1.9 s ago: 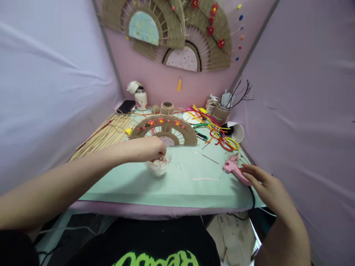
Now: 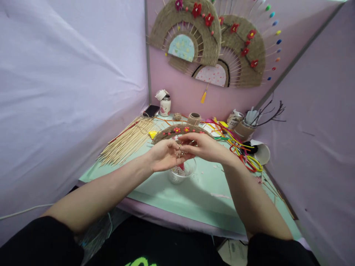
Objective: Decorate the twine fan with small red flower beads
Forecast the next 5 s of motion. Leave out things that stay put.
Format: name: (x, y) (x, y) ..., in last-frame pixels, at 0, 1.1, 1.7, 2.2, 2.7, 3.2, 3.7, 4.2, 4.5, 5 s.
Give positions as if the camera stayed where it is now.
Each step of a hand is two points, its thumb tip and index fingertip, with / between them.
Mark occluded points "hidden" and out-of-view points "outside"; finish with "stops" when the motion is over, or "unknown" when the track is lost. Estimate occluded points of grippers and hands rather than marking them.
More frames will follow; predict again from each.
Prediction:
handful of white pearl beads: (179, 153) (180, 153) (171, 150) (157, 147) (158, 149) (159, 151) hidden hidden hidden hidden
left hand: (181, 149)/(188, 141) (172, 134)/(188, 138) (163, 137)/(179, 141) (147, 135)/(164, 137) (159, 140)/(174, 139) (158, 149)/(164, 141) (152, 156)/(152, 154) (150, 160)/(152, 153) (149, 158)/(150, 154) (148, 156)/(148, 157)
right hand: (180, 147)/(175, 144) (183, 140)/(183, 140) (190, 135)/(191, 134) (180, 160)/(175, 163) (169, 147)/(169, 150) (184, 148)/(182, 152) (204, 163)/(205, 166) (260, 195)/(263, 192) (258, 195)/(262, 193) (261, 191)/(234, 170)

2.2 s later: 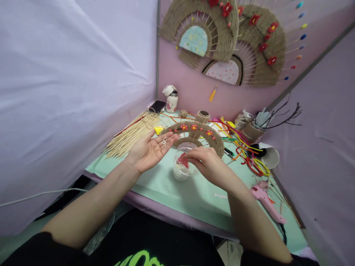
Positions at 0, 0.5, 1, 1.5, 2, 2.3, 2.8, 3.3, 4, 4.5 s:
pink hot glue gun: (263, 197) (263, 197) (263, 197) (263, 197) (263, 197) (266, 193) (264, 192) (168, 180) (170, 180) (168, 182)
left hand: (155, 130)/(171, 133) (167, 136)/(181, 136) (165, 145)/(170, 137) (157, 152)/(157, 149) (155, 156)/(157, 148) (154, 154)/(155, 150) (154, 151)/(154, 153) (152, 156)/(153, 155) (152, 155)/(154, 160) (154, 159)/(153, 158)
right hand: (187, 158)/(182, 160) (177, 144)/(177, 147) (192, 146)/(190, 150) (212, 162)/(212, 165) (266, 199)/(269, 196) (264, 199)/(268, 197) (275, 197)/(244, 172) (182, 192)/(173, 192) (180, 191)/(170, 190) (179, 193)/(169, 192)

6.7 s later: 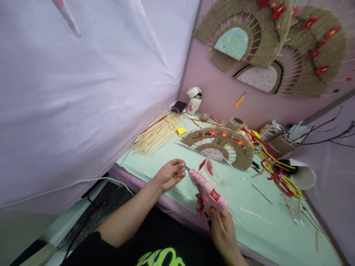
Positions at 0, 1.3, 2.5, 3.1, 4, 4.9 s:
pink hot glue gun: (209, 193) (208, 192) (280, 190) (271, 192) (273, 192) (274, 193)
left hand: (184, 164)/(183, 165) (185, 164)/(183, 165) (217, 115)/(212, 113) (228, 118)/(224, 115) (228, 118)/(223, 116) (231, 119)/(224, 117)
right hand: (211, 202)/(195, 197) (211, 203)/(197, 200) (285, 196)/(260, 186) (276, 196)/(254, 190) (281, 198)/(256, 191) (281, 198)/(256, 190)

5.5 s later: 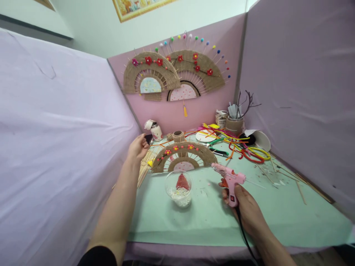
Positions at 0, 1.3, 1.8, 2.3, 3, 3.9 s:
pink hot glue gun: (231, 180) (194, 217) (194, 219) (192, 221) (191, 221) (189, 227)
small pearl bead: hidden hidden (159, 199) (158, 200) (155, 205) (151, 210)
left hand: (146, 137)/(145, 138) (157, 200)/(155, 197) (158, 201)/(156, 198) (157, 202)/(156, 199) (152, 205)/(154, 202) (147, 209)/(154, 210)
right hand: (233, 183)/(222, 184) (198, 227)/(182, 228) (195, 230)/(181, 233) (194, 231)/(181, 233) (194, 235)/(182, 233) (191, 242)/(180, 237)

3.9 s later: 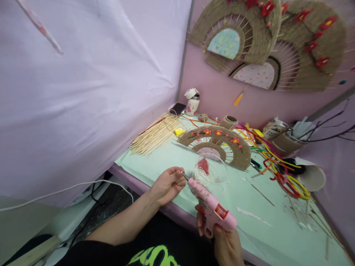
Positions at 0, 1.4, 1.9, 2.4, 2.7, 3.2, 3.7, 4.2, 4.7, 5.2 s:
pink hot glue gun: (212, 205) (213, 204) (212, 205) (212, 204) (212, 204) (213, 204) (212, 204) (210, 204) (269, 202) (274, 200)
small pearl bead: (182, 172) (182, 173) (182, 173) (182, 173) (182, 173) (182, 173) (182, 173) (181, 172) (184, 131) hidden
left hand: (181, 170)/(183, 173) (181, 170)/(181, 176) (181, 171)/(182, 175) (180, 170)/(182, 175) (181, 170)/(182, 176) (181, 171)/(182, 175) (181, 171)/(181, 176) (181, 169)/(179, 175) (190, 131)/(184, 133) (209, 114)/(202, 114)
right hand: (215, 219)/(196, 206) (215, 218)/(197, 210) (214, 218)/(196, 210) (215, 218)/(196, 211) (214, 218)/(197, 209) (214, 219)/(197, 211) (215, 218)/(198, 209) (214, 219)/(196, 211) (267, 208)/(248, 200) (279, 205)/(256, 197)

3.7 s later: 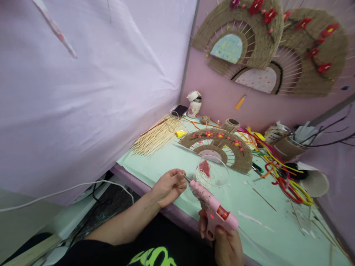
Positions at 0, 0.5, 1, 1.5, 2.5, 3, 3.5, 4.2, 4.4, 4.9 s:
pink hot glue gun: (214, 207) (211, 206) (271, 207) (276, 204) (276, 203) (276, 204) (274, 203) (277, 205) (277, 206) (288, 212)
small pearl bead: (184, 174) (182, 174) (187, 132) hidden hidden hidden hidden hidden hidden hidden
left hand: (183, 172)/(182, 177) (182, 171)/(181, 177) (192, 133)/(186, 135) (211, 117)/(204, 116) (211, 119)/(206, 118) (210, 120)/(205, 119) (210, 120)/(206, 119) (197, 105)/(196, 108) (181, 125)/(181, 123) (174, 161)/(177, 165)
right hand: (216, 221)/(199, 211) (215, 221)/(197, 213) (268, 212)/(249, 204) (281, 210)/(258, 201) (283, 212)/(260, 200) (283, 212)/(259, 201) (279, 212)/(257, 200) (282, 212)/(258, 202) (282, 213)/(256, 202) (294, 220)/(264, 208)

